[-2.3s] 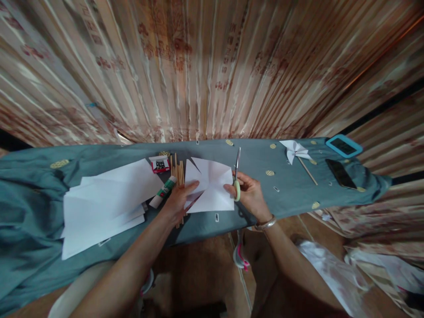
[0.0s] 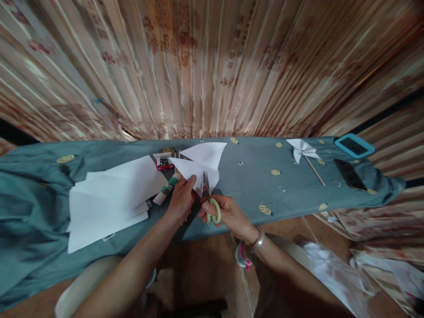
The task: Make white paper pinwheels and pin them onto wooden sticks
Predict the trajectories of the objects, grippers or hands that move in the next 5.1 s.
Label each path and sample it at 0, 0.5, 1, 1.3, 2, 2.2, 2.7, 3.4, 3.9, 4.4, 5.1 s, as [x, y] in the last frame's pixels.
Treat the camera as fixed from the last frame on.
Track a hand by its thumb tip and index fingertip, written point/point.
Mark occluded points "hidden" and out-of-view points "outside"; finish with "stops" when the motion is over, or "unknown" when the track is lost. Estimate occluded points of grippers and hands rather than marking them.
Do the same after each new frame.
scissors with light green handles: [209, 200] [210, 206] [216, 198] [213, 198] [212, 196] [217, 198] [219, 197] [218, 197] [215, 196] [211, 195] [210, 195]
right hand: [201, 206]/[200, 207] [209, 208]/[197, 212] [214, 198]/[206, 206] [212, 198]/[204, 206] [210, 200]/[203, 205] [219, 198]/[205, 206] [219, 196]/[209, 205] [218, 197]/[207, 205] [213, 199]/[207, 205] [207, 201]/[204, 206] [204, 202]/[204, 208]

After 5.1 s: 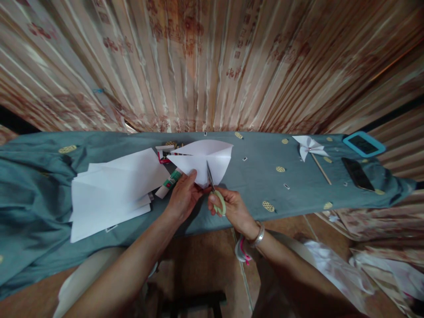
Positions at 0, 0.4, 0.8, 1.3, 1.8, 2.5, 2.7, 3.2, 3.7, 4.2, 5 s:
white paper square with diagonal cuts: [204, 159] [204, 158] [204, 157] [200, 158] [220, 172] [207, 172] [200, 166] [184, 150] [189, 152] stops
scissors with light green handles: [213, 189] [213, 188] [212, 190] [239, 186] [245, 181] [236, 179] [233, 181] [215, 206] stops
left hand: [199, 169]/[200, 170] [198, 169]/[201, 169] [197, 168]/[200, 170] [191, 166]/[193, 166] [199, 168]/[208, 171] [217, 186]/[210, 178] [210, 180]/[203, 173] [198, 166]/[189, 160] [201, 169]/[190, 160] stops
right hand: [208, 196]/[207, 202] [206, 197]/[204, 201] [207, 198]/[202, 200] [236, 189]/[229, 187] [232, 186]/[237, 178] [222, 186]/[227, 181] [221, 188]/[223, 185] [209, 220]/[208, 216] [210, 214]/[207, 212] [209, 214]/[206, 212] [207, 218]/[206, 210]

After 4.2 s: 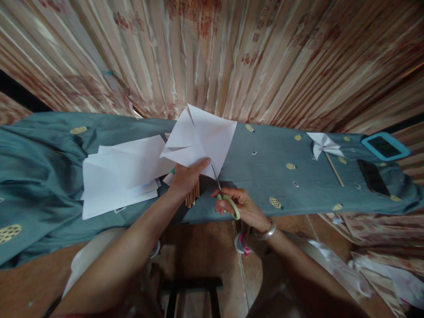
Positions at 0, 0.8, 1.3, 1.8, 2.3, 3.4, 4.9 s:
white paper square with diagonal cuts: [199, 141] [199, 140] [198, 139] [201, 140] [203, 144] [206, 145] [208, 149]
left hand: [211, 159]/[201, 147] [210, 158]/[199, 147] [210, 158]/[202, 153] [214, 166]/[208, 164] [215, 171]/[211, 174] [217, 173]/[213, 173] [219, 178]/[214, 183]

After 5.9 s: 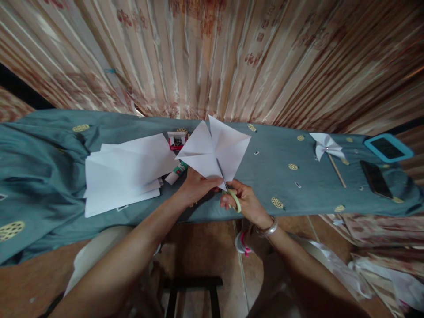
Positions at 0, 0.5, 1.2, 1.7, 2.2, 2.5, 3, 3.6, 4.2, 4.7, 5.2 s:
white paper square with diagonal cuts: [214, 152] [214, 153] [213, 152] [200, 140] [217, 157] [227, 169] [238, 150] [197, 132] [207, 141] stops
scissors with light green handles: [227, 189] [226, 187] [226, 187] [225, 196] [269, 170] [258, 174] [266, 166] [236, 183] [231, 190] stops
left hand: [222, 180]/[219, 179] [222, 181]/[219, 181] [223, 180]/[218, 179] [200, 151]/[201, 153] [211, 161]/[208, 163] [220, 172]/[218, 169] [214, 160]/[217, 159] [210, 154]/[200, 142] [218, 160]/[207, 147] stops
right hand: [218, 201]/[219, 187] [217, 200]/[218, 186] [216, 198]/[215, 189] [223, 214]/[215, 196] [264, 173]/[255, 171] [245, 178]/[243, 176] [250, 166]/[252, 165] [234, 182]/[221, 186] [231, 197]/[217, 198] [229, 198]/[217, 198] [228, 199]/[218, 198]

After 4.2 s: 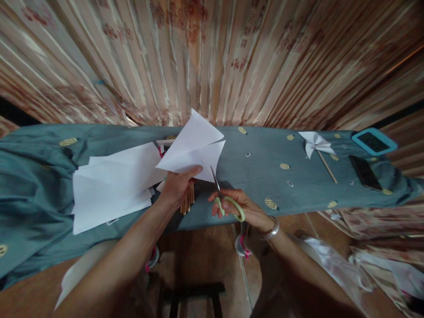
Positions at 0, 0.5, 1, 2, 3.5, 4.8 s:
white paper square with diagonal cuts: [195, 148] [196, 150] [194, 149] [216, 156] [214, 157] [212, 165]
scissors with light green handles: [221, 196] [221, 197] [220, 196] [232, 205] [231, 204] [228, 199]
left hand: [206, 167]/[196, 154] [206, 167]/[197, 156] [206, 167]/[196, 157] [223, 177]/[215, 168] [223, 178]/[217, 170] [222, 180]/[216, 172]
right hand: [220, 203]/[209, 204] [218, 204]/[209, 205] [218, 206]/[210, 205] [230, 216]/[219, 209] [226, 214]/[219, 207] [222, 210]/[218, 203]

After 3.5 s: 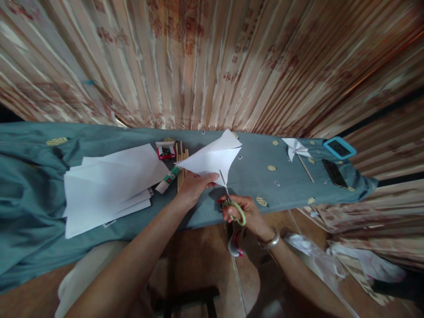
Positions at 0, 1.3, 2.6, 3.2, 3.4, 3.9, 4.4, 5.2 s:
white paper square with diagonal cuts: [213, 158] [211, 165] [216, 168] stops
left hand: [223, 176]/[216, 170] [222, 178]/[215, 172] [208, 164]/[204, 164] [210, 164]/[205, 165] stops

